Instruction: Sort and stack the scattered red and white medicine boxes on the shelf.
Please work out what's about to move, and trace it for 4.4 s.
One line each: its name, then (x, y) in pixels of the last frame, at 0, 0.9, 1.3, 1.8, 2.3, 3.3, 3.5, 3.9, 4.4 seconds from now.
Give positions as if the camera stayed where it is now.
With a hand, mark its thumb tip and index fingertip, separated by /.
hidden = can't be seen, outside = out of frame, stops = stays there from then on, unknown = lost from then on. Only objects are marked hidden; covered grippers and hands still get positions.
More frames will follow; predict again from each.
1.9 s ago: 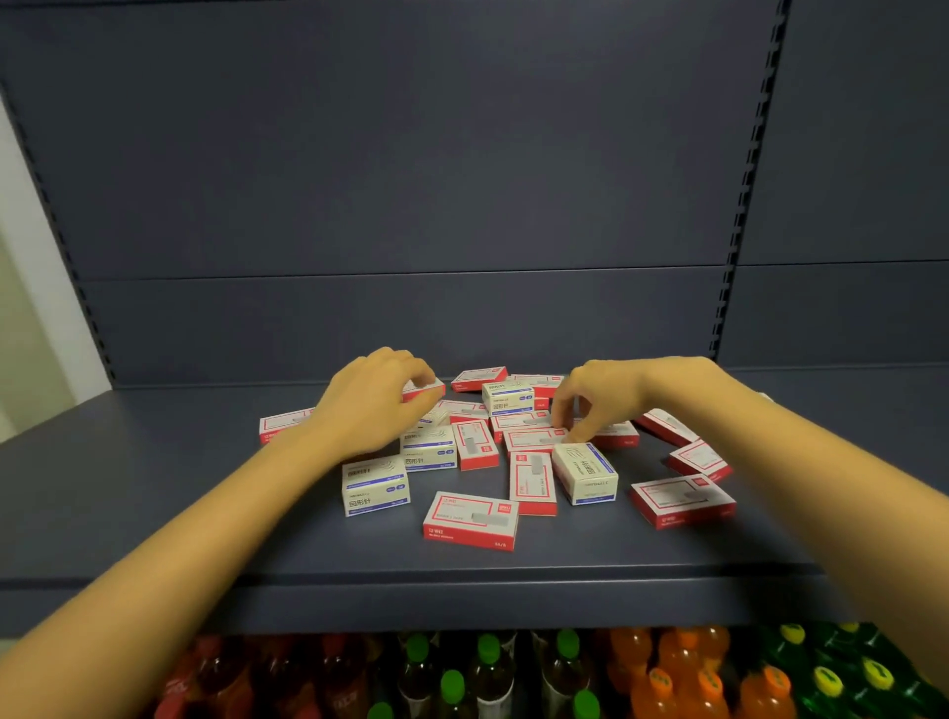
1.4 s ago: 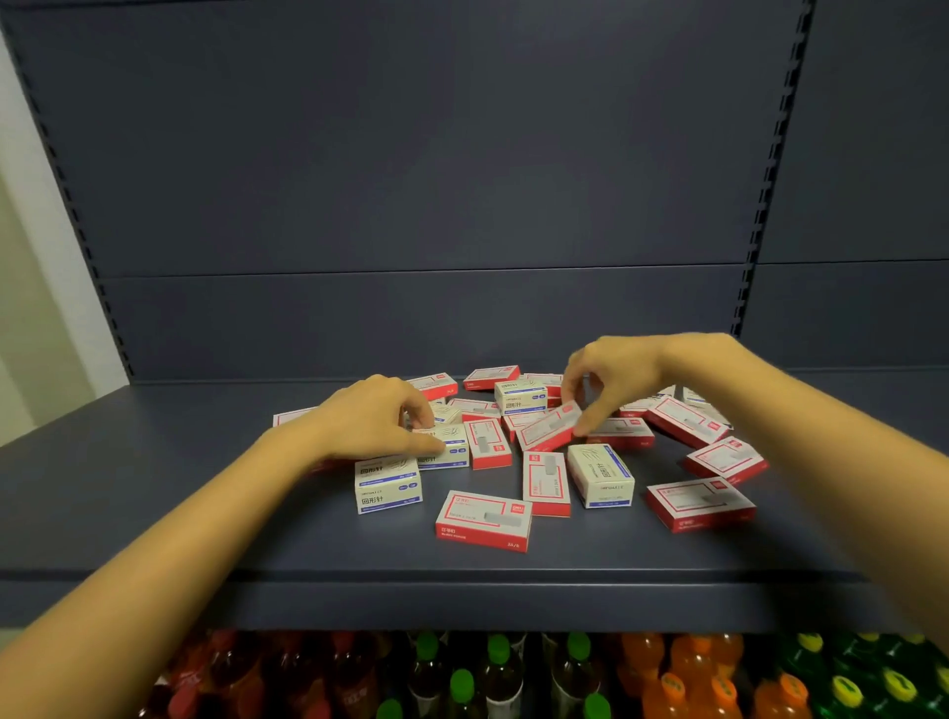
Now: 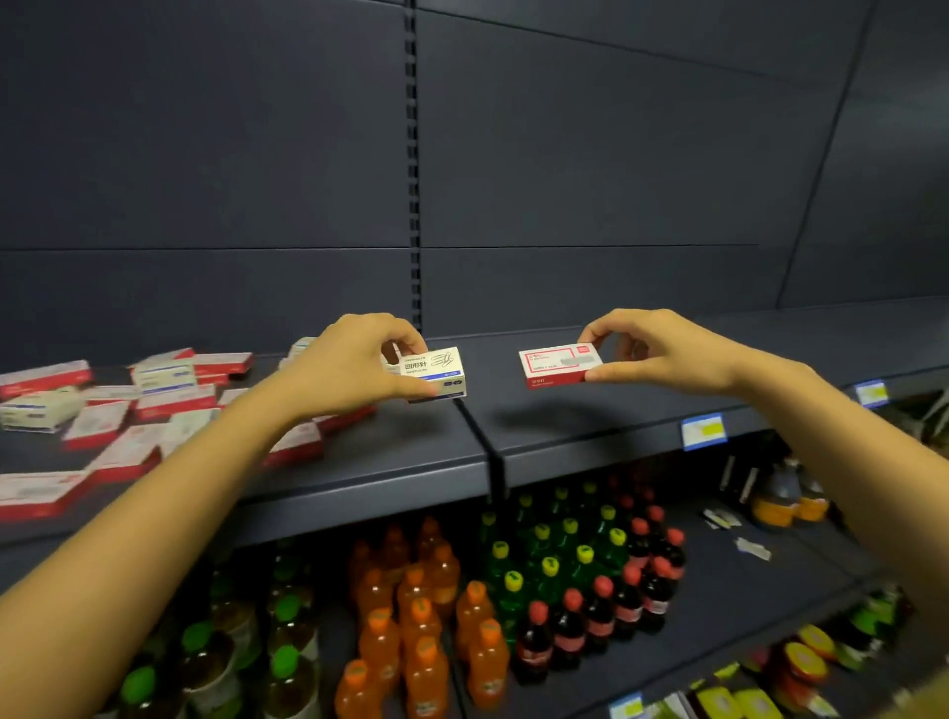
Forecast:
white and blue medicine box: (433, 374) (641, 382) stops
red and white medicine box: (559, 365) (751, 346) (788, 338) (828, 348) (821, 353) stops
left hand: (440, 388)/(433, 356) (655, 384)/(634, 372) (684, 319)/(662, 317) (742, 319)/(718, 320) (717, 339)/(686, 324) (377, 528)/(319, 504) (284, 520)/(228, 501) (186, 452)/(163, 430) (158, 430)/(200, 390)
right hand: (586, 372)/(575, 347) (769, 352)/(749, 338) (801, 344)/(786, 331) (841, 351)/(822, 340) (776, 324)/(749, 311) (472, 414)/(437, 391) (396, 418)/(365, 396) (310, 385)/(290, 370) (279, 390)/(268, 379)

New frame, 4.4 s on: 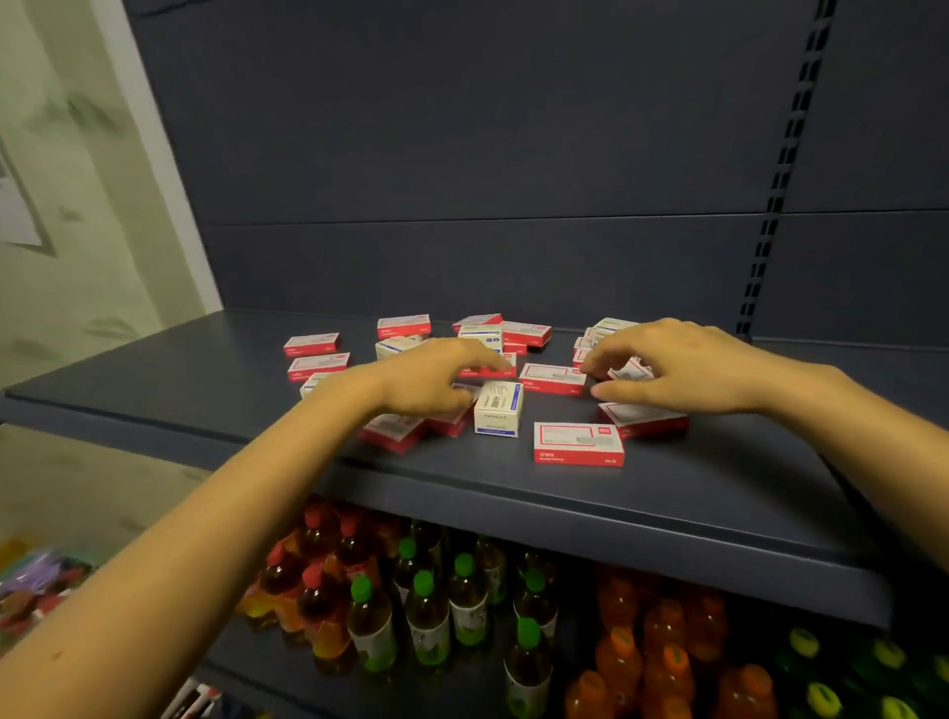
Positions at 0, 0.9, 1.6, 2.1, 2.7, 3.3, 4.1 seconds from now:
white and blue medicine box: (500, 408) (507, 372) (898, 497) outside outside stops
red and white medicine box: (578, 443) (581, 446) outside outside outside outside outside
left hand: (472, 394)/(508, 362) (486, 377)/(526, 344) (870, 506)/(922, 463) outside outside outside outside
right hand: (585, 382)/(573, 365) (585, 461)/(588, 417) outside outside outside outside outside

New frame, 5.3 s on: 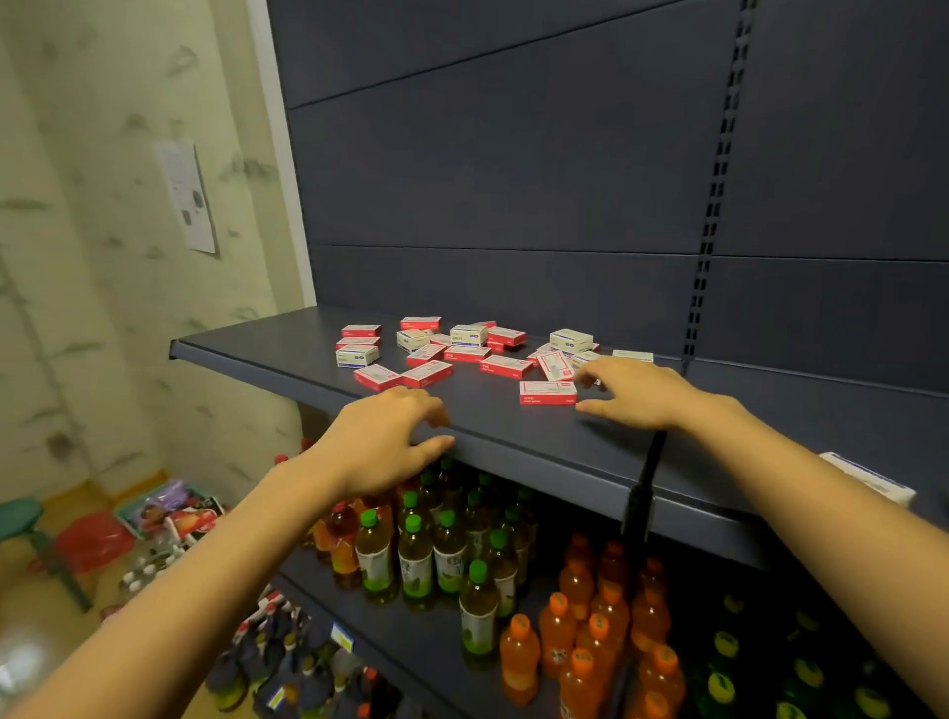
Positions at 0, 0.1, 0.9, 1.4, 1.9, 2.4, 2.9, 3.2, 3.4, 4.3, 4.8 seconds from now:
red and white medicine box: (547, 391) (547, 391) (612, 371) (689, 404) outside hidden hidden hidden outside outside outside
red and white medicine box: (555, 365) (555, 365) (555, 371) (572, 351) (763, 397) outside outside outside outside outside hidden
left hand: (459, 427)/(456, 409) (463, 408)/(462, 390) (537, 368)/(568, 356) (567, 361)/(596, 341) (760, 415)/(805, 384) outside outside outside outside outside (808, 523)/(746, 493)
right hand: (573, 401)/(572, 376) (561, 402)/(568, 378) (608, 377)/(626, 353) (677, 411)/(708, 383) (933, 532)/outside unknown

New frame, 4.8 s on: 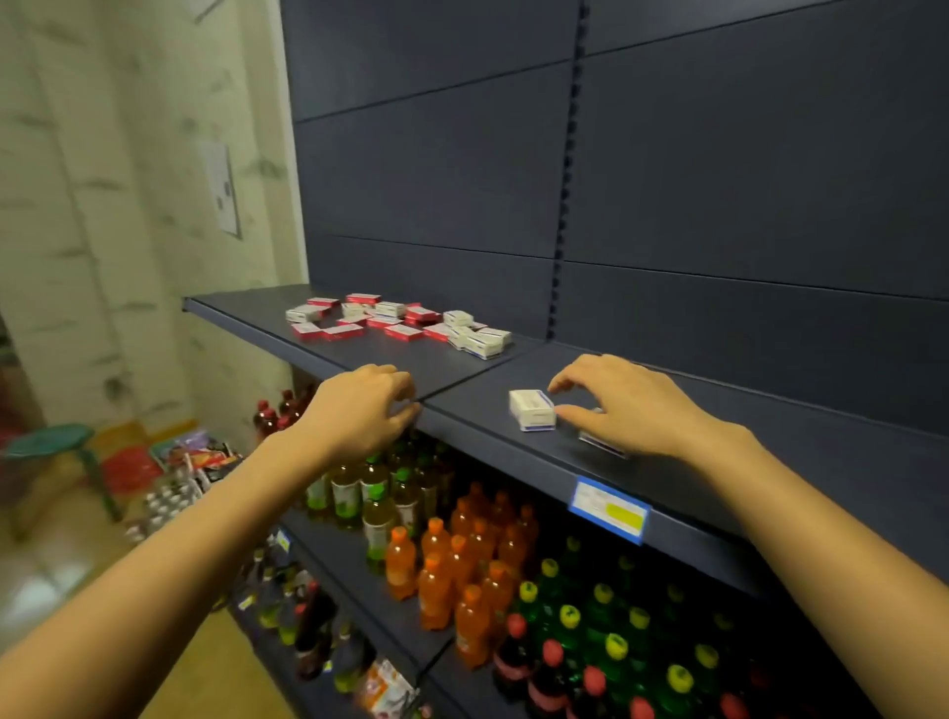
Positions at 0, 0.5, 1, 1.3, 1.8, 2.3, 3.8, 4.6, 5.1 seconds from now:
red and white medicine box: (403, 332) (403, 332) (403, 332) (400, 330) (407, 318) (435, 327) outside outside outside
red and white medicine box: (342, 331) (342, 331) (342, 331) (342, 331) (342, 328) (379, 315) outside outside outside
left hand: (424, 395)/(416, 384) (299, 362)/(302, 354) (310, 335)/(312, 330) (315, 320)/(316, 317) (345, 332)/(327, 331) (371, 320)/(381, 308) outside outside (895, 455)/(866, 443)
right hand: (550, 400)/(540, 378) (393, 354)/(397, 345) (390, 332)/(403, 322) (393, 333)/(411, 331) (394, 318)/(414, 308) (422, 329)/(449, 316) outside outside outside

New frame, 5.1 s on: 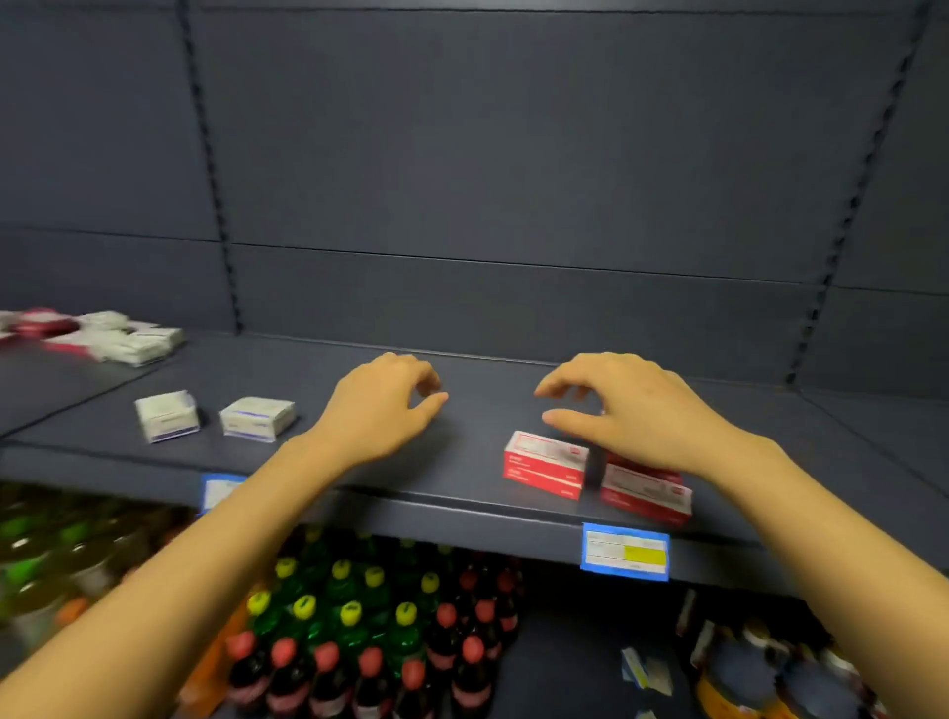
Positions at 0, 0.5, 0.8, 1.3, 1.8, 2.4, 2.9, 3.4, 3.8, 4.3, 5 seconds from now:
white and blue medicine box: outside outside outside outside outside outside outside outside outside (171, 389) (255, 396)
red and white medicine box: outside outside outside outside outside outside outside outside outside (189, 452) (388, 460)
left hand: (447, 384)/(440, 378) (35, 471)/(19, 454) outside outside outside outside outside outside outside (144, 409)/(170, 373) (292, 361)/(320, 331)
right hand: (539, 408)/(528, 386) (200, 441)/(186, 412) outside outside outside outside outside outside outside/(53, 393) (184, 474)/(251, 438) (387, 483)/(442, 436)

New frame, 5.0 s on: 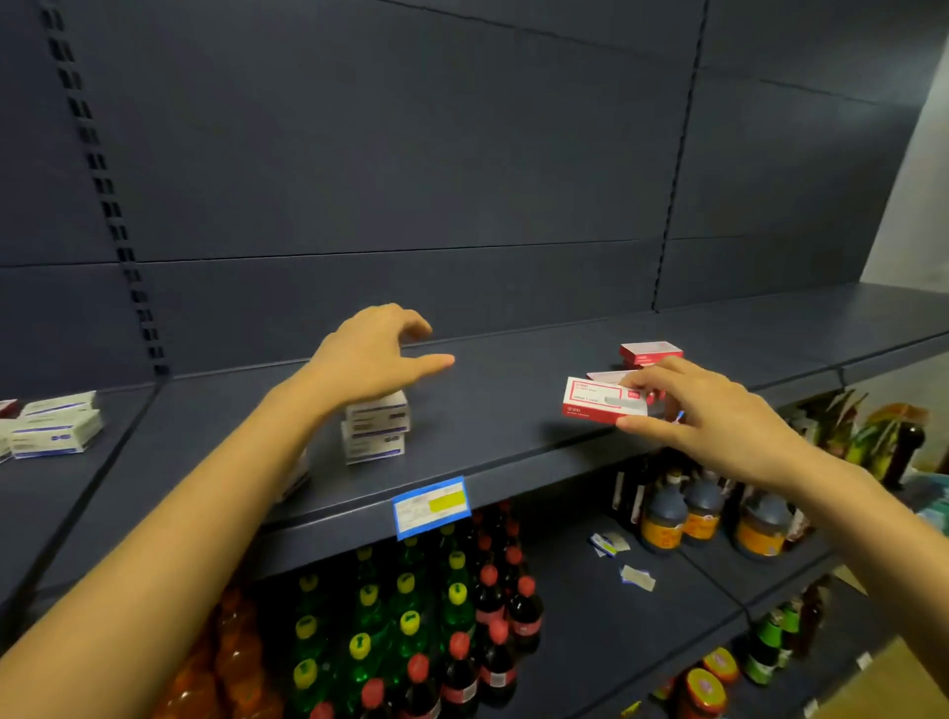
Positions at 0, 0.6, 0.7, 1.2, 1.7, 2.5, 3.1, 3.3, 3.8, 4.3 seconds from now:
red and white medicine box: (605, 400) (693, 367) (692, 367) (693, 372) hidden hidden hidden hidden hidden hidden
left hand: (453, 356)/(435, 327) (580, 338)/(559, 325) (586, 337)/(563, 324) (582, 347)/(553, 340) (416, 497)/(359, 493) outside outside outside outside outside
right hand: (617, 416)/(613, 375) (702, 375)/(692, 347) (700, 375)/(688, 348) (677, 360)/(649, 332) (503, 432)/(459, 399) outside outside outside outside outside

